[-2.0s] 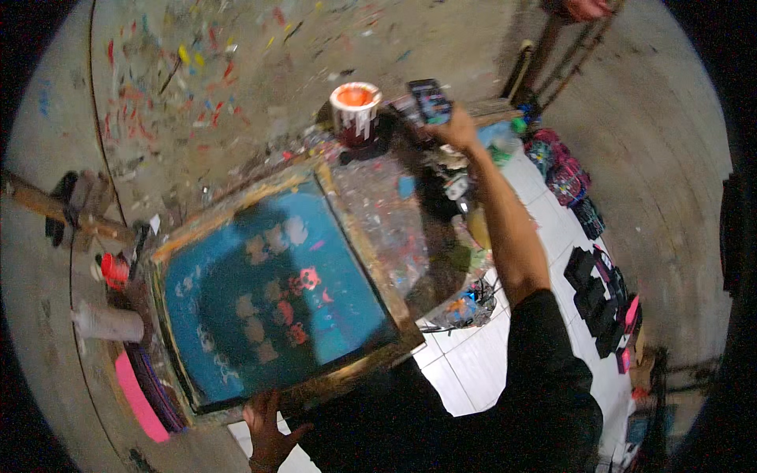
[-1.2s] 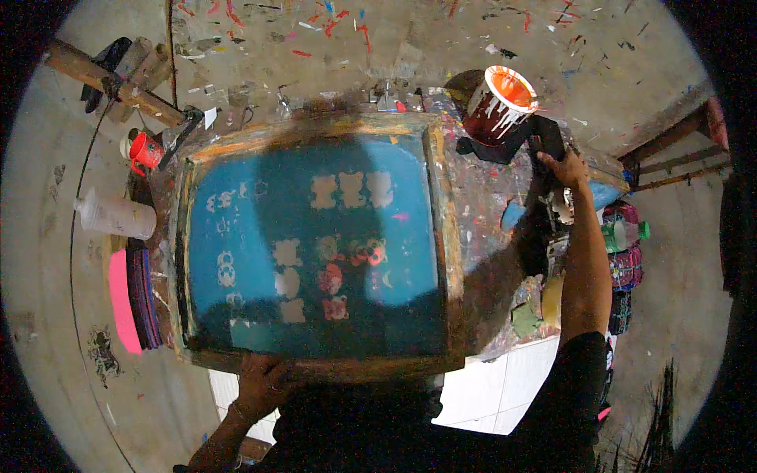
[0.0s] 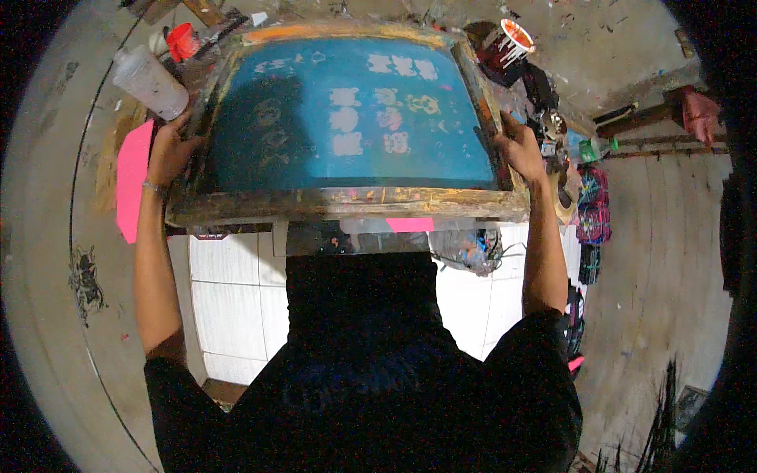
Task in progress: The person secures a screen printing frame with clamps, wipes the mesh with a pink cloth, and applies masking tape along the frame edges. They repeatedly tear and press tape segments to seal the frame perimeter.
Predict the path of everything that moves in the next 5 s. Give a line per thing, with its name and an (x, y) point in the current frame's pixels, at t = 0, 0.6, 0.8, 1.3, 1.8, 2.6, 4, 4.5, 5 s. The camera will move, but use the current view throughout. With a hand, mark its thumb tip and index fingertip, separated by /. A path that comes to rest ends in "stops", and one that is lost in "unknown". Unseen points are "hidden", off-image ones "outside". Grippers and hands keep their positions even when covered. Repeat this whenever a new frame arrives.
left hand: (200, 140)/(196, 110) (216, 156)/(205, 125) (214, 159)/(204, 127) (215, 164)/(204, 131) (208, 166)/(198, 133) (200, 167)/(192, 136) (201, 157)/(191, 127) (202, 164)/(194, 131) (201, 162)/(188, 137)
right hand: (494, 137)/(497, 114) (473, 152)/(484, 127) (471, 156)/(483, 131) (473, 157)/(484, 131) (468, 158)/(478, 132) (459, 159)/(471, 132) (456, 150)/(466, 124) (456, 157)/(469, 128) (455, 161)/(469, 130)

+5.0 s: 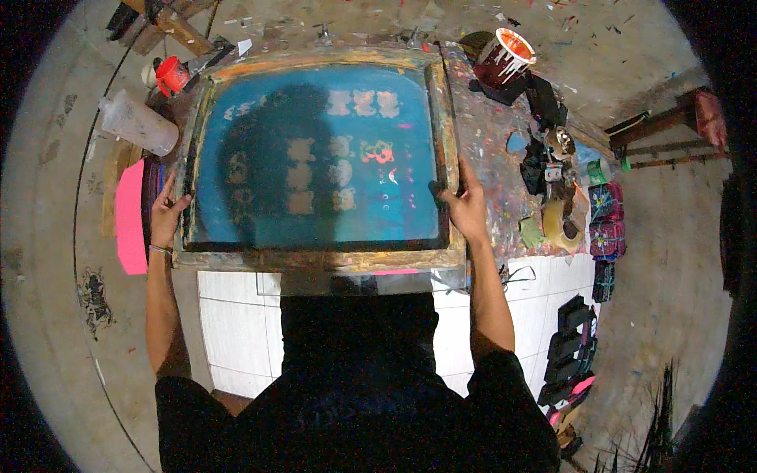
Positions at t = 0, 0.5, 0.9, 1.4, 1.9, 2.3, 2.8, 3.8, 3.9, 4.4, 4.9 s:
wooden screen printing frame with blue mesh: (313, 157) (313, 157) (315, 157) (321, 161) (315, 163) (301, 167) (307, 160) (326, 160) stops
metal clamp: (554, 173) (554, 173) (554, 173) (554, 173) (554, 173) (554, 173) (554, 173) hidden hidden (392, 73) (365, 71)
left hand: (189, 199)/(176, 173) (190, 198)/(177, 172) (188, 196)/(177, 169) (192, 198)/(179, 172) (203, 189)/(186, 169) (193, 182)/(174, 166) (181, 181)/(182, 168) (336, 70)/(341, 45) (339, 68)/(342, 46) (347, 67)/(345, 45) (346, 67)/(345, 43)
right hand: (444, 192)/(460, 156) (443, 193)/(458, 158) (444, 194)/(459, 159) (448, 198)/(466, 163) (447, 192)/(463, 161) (455, 173)/(468, 145) (478, 225)/(485, 201) (548, 156)/(554, 157) (555, 148)/(561, 150) (390, 41)/(409, 52) (362, 38)/(379, 46)

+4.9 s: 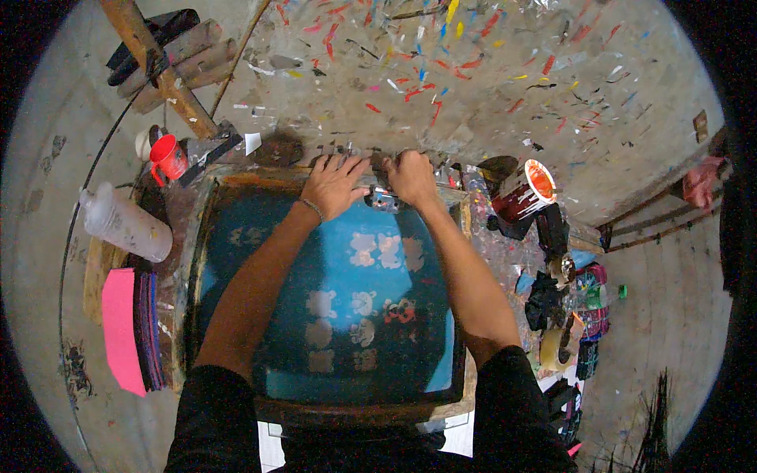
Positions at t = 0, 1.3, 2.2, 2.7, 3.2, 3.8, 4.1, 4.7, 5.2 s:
metal clamp: (383, 199) (402, 177) (395, 184) (399, 186) (402, 183) (402, 185) (398, 183) stops
left hand: (364, 191)/(366, 161) (408, 185)/(391, 168) (403, 189)/(389, 176) (407, 189)/(393, 173) (410, 189)/(397, 178) (409, 186)/(395, 173) (409, 188)/(392, 175) (407, 184)/(398, 161) (409, 185)/(393, 172)
right hand: (386, 160)/(401, 170) (383, 149)/(390, 147) (369, 147)/(380, 148) (383, 154)/(389, 148) (376, 141)/(389, 144) (377, 153)/(392, 149) (377, 151)/(384, 144) (380, 147)/(389, 163) (376, 156)/(385, 153)

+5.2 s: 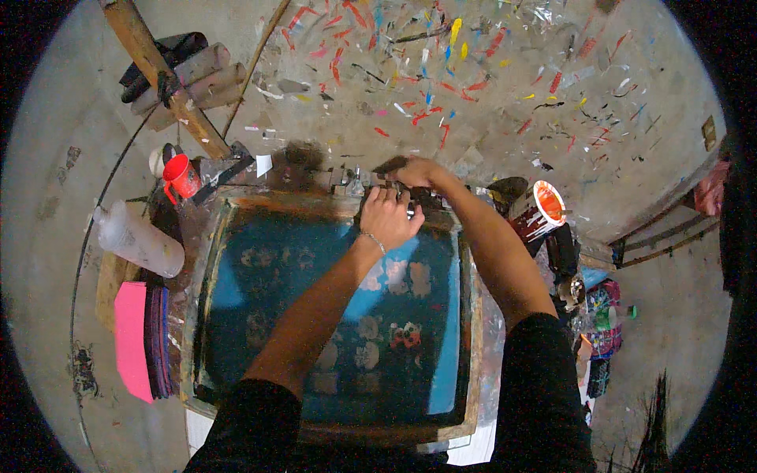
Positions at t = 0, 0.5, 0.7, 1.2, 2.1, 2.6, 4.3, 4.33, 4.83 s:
metal clamp: (408, 206) (411, 209) (407, 208) (406, 205) (405, 202) (392, 216) (423, 260) stops
left hand: (421, 208)/(405, 196) (422, 213)/(406, 202) (427, 209)/(420, 191) (423, 209)/(410, 187) (422, 212)/(410, 183) (253, 412)/(238, 386) (327, 428)/(323, 410) stops
right hand: (389, 178)/(398, 175) (399, 175)/(408, 169) (398, 171)/(407, 166) (405, 164)/(409, 179) (391, 179)/(403, 181) (389, 172)/(403, 169) (483, 415)/(488, 410) (485, 414)/(489, 410) (492, 415)/(496, 410)

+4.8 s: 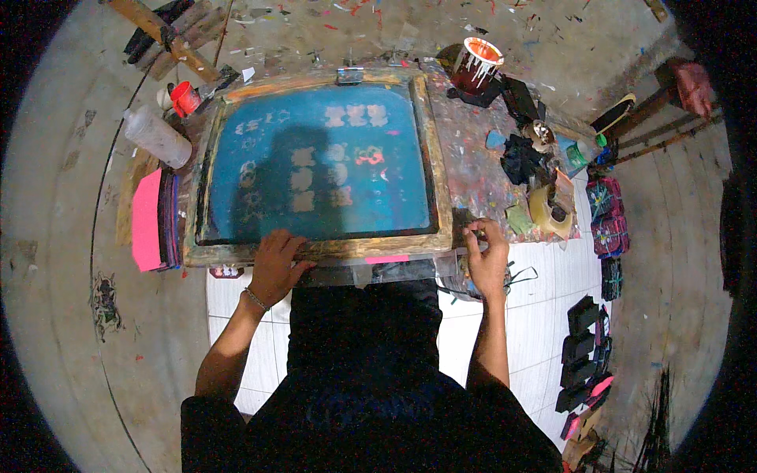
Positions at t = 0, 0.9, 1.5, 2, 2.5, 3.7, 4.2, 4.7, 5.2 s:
wooden screen printing frame with blue mesh: (318, 162) (314, 165) (315, 115) (314, 104) (320, 131) (317, 165) (315, 139) (316, 160) (330, 163)
pink fabric piece with white bear print: (387, 258) (387, 258) (387, 258) (360, 241) (334, 329) (459, 280) (424, 314) (360, 351) (559, 136)
left hand: (308, 264)/(301, 240) (306, 266)/(301, 242) (258, 166)/(254, 135) (250, 149)/(250, 123) (285, 219)/(272, 188) (296, 262)/(289, 240) (266, 220)/(255, 189) (305, 260)/(295, 236) (313, 265)/(301, 246)
right hand: (470, 232)/(473, 228) (467, 232)/(469, 227) (452, 242)/(453, 235) (372, 284)/(382, 249) (372, 352)/(355, 344) (442, 273)/(439, 267) (460, 335)/(463, 324) (376, 341)/(369, 332) (583, 117)/(579, 106)

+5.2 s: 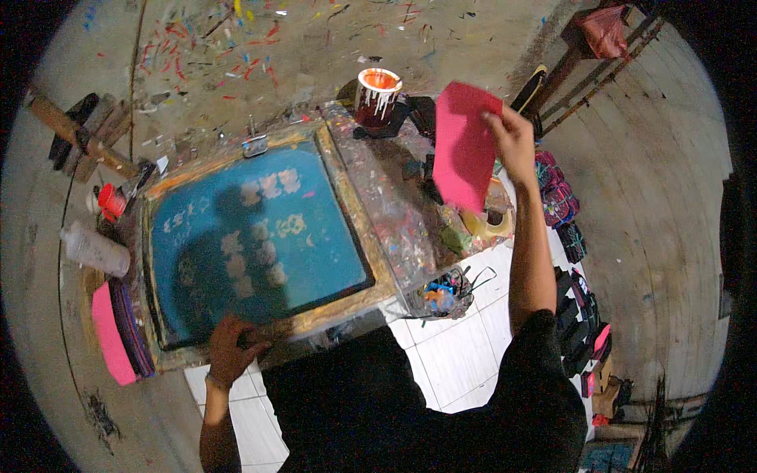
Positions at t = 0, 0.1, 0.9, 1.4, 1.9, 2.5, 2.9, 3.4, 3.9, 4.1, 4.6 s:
pink fabric piece with white bear print: (465, 147) (470, 99) (154, 333) (116, 334) (106, 340) stops
small wooden squeegee with orange edge: (497, 199) (497, 199) (497, 199) (497, 199) (497, 199) (485, 188) (506, 180) (499, 177) (479, 196) (478, 206) (312, 187)
left hand: (269, 347)/(252, 332) (266, 349)/(247, 337) (144, 364)/(138, 353) (97, 350)/(88, 345) (255, 321)/(252, 325) (270, 325)/(264, 319) (281, 322)/(273, 313) (272, 323)/(265, 314) (273, 323)/(265, 315) (276, 323)/(268, 315) (291, 318)/(278, 308)
right hand: (486, 115)/(479, 106) (489, 93)/(482, 82) (164, 293)/(161, 290) (285, 278)/(277, 274) (490, 244)/(496, 224) (491, 213)/(490, 193) (513, 190)/(518, 177) (506, 194)/(494, 182) (480, 188)/(459, 179) (475, 192)/(451, 184) (324, 190)/(327, 167)

